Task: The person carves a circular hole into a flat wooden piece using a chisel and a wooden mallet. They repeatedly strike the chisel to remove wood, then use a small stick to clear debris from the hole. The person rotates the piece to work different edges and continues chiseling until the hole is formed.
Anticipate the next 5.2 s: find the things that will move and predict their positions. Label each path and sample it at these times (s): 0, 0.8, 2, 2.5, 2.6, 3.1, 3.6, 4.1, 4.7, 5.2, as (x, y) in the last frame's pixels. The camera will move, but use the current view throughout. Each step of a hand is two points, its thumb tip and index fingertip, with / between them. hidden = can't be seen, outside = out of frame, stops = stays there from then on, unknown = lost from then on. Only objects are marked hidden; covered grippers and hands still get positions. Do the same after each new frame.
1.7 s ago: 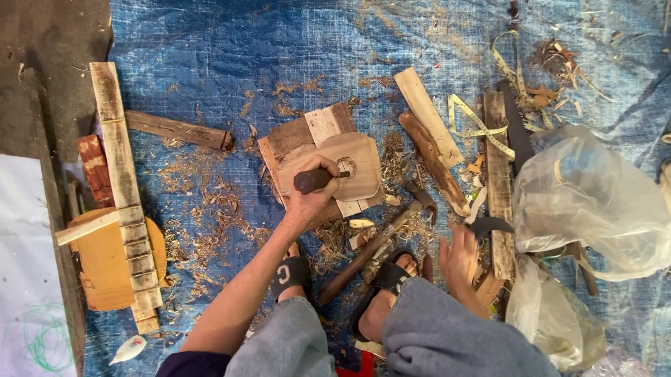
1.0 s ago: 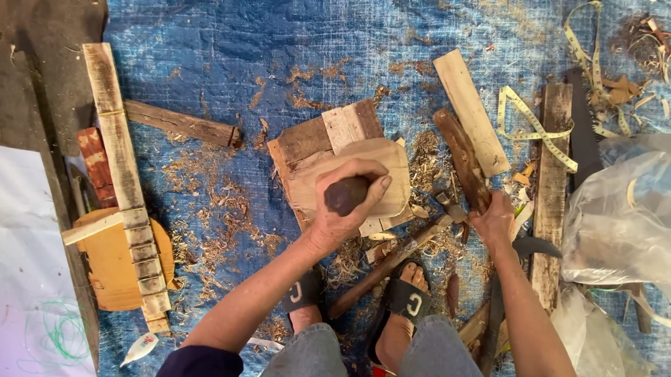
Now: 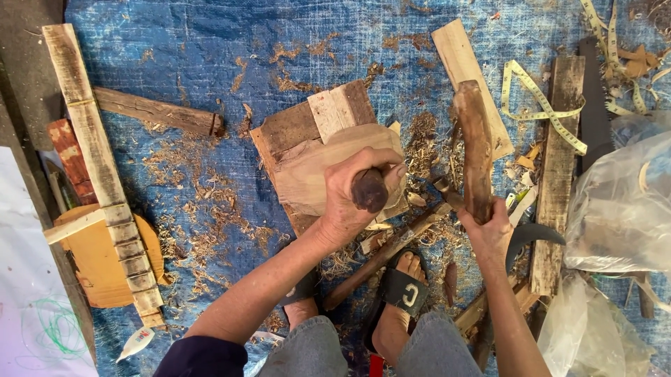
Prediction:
chisel with dark wooden handle: (368, 188) (385, 180) (377, 180) (403, 164) (409, 172) (397, 163) (407, 161) (407, 149) (424, 215) (297, 166)
brown wooden club mallet: (476, 159) (430, 277) (479, 309) hidden (497, 348) outside hidden (482, 233) (405, 183) (379, 156)
flat shaped wooden piece with circular hole: (339, 173) (339, 173) (339, 173) (339, 173) (339, 173) (339, 173) (339, 173) (339, 173) (331, 170) (316, 198)
left hand: (411, 168)/(406, 165) (403, 176)/(392, 179) (398, 168)/(401, 166) (415, 160)/(417, 162) (424, 165)/(425, 164) (413, 162)/(406, 167) (417, 166)/(414, 165) (426, 167)/(421, 160) (446, 223)/(444, 221) (332, 146)/(317, 150)
right hand: (458, 207)/(481, 204) (478, 283)/(518, 225) (469, 258)/(498, 230) (528, 267)/(567, 248) (490, 259)/(522, 227) (514, 262)/(555, 239) (539, 276)/(593, 254) (423, 210)/(439, 184) (387, 185)/(410, 171) (369, 173)/(397, 156)

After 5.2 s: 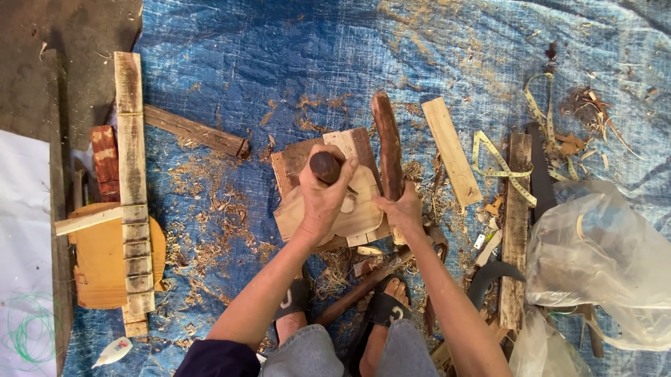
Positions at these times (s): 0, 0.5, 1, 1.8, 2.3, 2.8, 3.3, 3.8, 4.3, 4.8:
chisel with dark wooden handle: (328, 171) (324, 190) (315, 195) (328, 192) (343, 183) (352, 179) (377, 170) (360, 160) (368, 169) (371, 160)
brown wooden club mallet: (391, 168) (397, 177) (393, 211) (386, 213) (386, 214) (386, 217) (428, 201) (442, 204) (434, 209) (436, 207)
left hand: (356, 159)/(345, 161) (354, 171)/(343, 185) (339, 171)/(332, 184) (355, 170)/(347, 183) (368, 165)/(362, 177) (379, 165)/(368, 175) (397, 170)/(387, 171) (384, 151)/(370, 162) (390, 159)/(375, 172) (392, 158)/(381, 164)
right hand: (370, 197)/(392, 187) (369, 205)/(395, 204) (378, 248)/(396, 243) (372, 251)/(391, 238) (373, 251)/(390, 239) (374, 244)/(391, 239) (401, 241)/(424, 232) (409, 252)/(437, 239) (407, 254)/(430, 247) (409, 254)/(432, 243)

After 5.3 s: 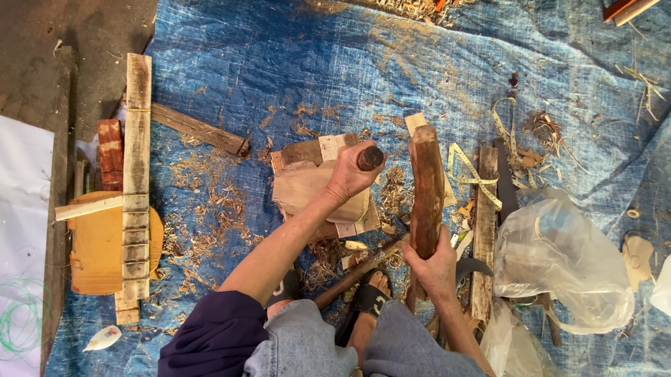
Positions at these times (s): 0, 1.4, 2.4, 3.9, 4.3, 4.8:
chisel with dark wooden handle: (368, 161) (376, 160) (374, 171) (395, 195) (392, 216) (362, 184)
brown wooden club mallet: (427, 202) (404, 161) (397, 162) (365, 217) (368, 225) (370, 232)
left hand: (385, 165)/(377, 164) (388, 159)/(386, 158) (390, 171)/(380, 163) (417, 194)/(417, 192) (418, 235)/(419, 222) (380, 187)/(379, 181)
right hand: (399, 244)/(423, 233) (422, 213)/(433, 189) (405, 215)/(421, 190) (359, 249)/(366, 235) (357, 248)/(365, 245) (361, 251)/(370, 238)

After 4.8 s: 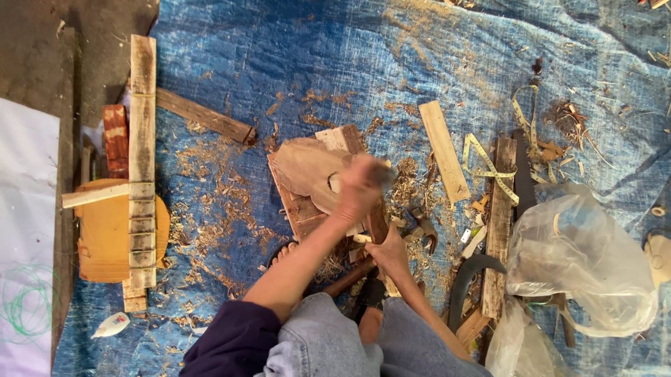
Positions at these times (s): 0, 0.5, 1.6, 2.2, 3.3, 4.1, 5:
chisel with dark wooden handle: (372, 176) (301, 156) (344, 162) (351, 163) (358, 172) (369, 169) (389, 227)
brown wooden club mallet: (379, 225) (374, 216) (375, 219) (385, 205) (370, 175) (406, 207) (379, 209)
left hand: (391, 179)/(390, 173) (319, 137)/(320, 151) (366, 155)/(358, 165) (372, 158)/(361, 163) (377, 171)/(368, 164) (390, 172)/(382, 167) (407, 234)/(412, 235)
right hand: (369, 244)/(379, 231) (366, 245)/(375, 234) (365, 244)/(375, 233) (375, 240)/(386, 229) (388, 231)/(403, 199) (393, 240)/(404, 219) (370, 259)/(378, 249)

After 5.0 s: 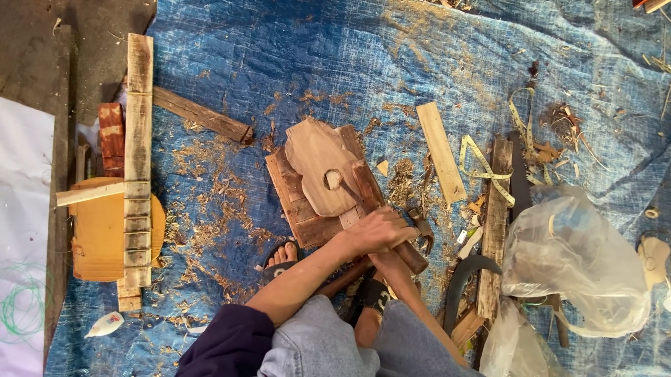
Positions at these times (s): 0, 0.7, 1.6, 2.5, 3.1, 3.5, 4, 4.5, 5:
chisel with dark wooden handle: (385, 227) (256, 119) (258, 170) (332, 171) (344, 183) (348, 178) (361, 168) (372, 164) (377, 164)
brown wooden club mallet: (375, 209) (375, 218) (392, 214) (382, 221) (383, 220) (383, 220) (420, 160) (415, 139) (456, 112)
flat shaped wooden piece with circular hole: (324, 168) (322, 169) (331, 182) stops
left hand: (402, 234)/(407, 235) (277, 121)/(272, 120) (279, 171)/(273, 176) (361, 160)/(351, 171) (369, 175)/(360, 184) (374, 178)/(365, 181) (380, 170)/(369, 173) (393, 172)/(382, 168) (393, 174)/(385, 171)
right hand: (366, 259)/(374, 249) (368, 253)/(382, 238) (378, 249)/(395, 236) (371, 255)/(384, 244) (371, 254)/(383, 245) (373, 254)/(385, 243) (415, 229)/(450, 205) (417, 225)/(442, 197) (433, 222)/(464, 181)

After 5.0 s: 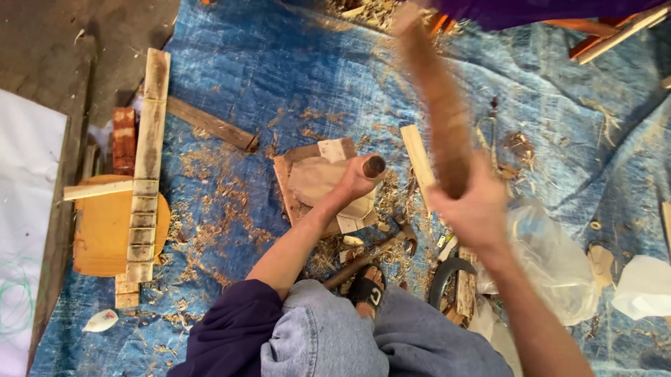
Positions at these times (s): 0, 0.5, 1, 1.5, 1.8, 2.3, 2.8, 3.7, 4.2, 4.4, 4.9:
chisel with dark wooden handle: (371, 169) (374, 170) (368, 176) (364, 173) (376, 181) (395, 216) (299, 159) (280, 176) (270, 180) (305, 159) (359, 173)
brown wooden club mallet: (443, 112) (429, 119) (424, 133) (423, 165) (379, 224) (371, 211) (395, 218) (404, 189) stops
left hand: (385, 178)/(378, 175) (390, 182)/(382, 175) (383, 183)/(376, 179) (380, 181)/(372, 177) (388, 191)/(386, 183) (404, 232)/(407, 231) (326, 160)/(319, 152) (294, 186)/(285, 178) (282, 186)/(274, 190) (333, 156)/(321, 163) (381, 167)/(373, 170)
right hand: (429, 194)/(449, 164) (423, 196)/(436, 170) (418, 200)/(431, 178) (396, 221)/(409, 197) (369, 245)/(378, 235) (354, 250)/(372, 237) (377, 245)/(392, 235) (359, 200)/(381, 174) (362, 197)/(381, 175) (383, 216)/(397, 201) (356, 206)/(366, 187)

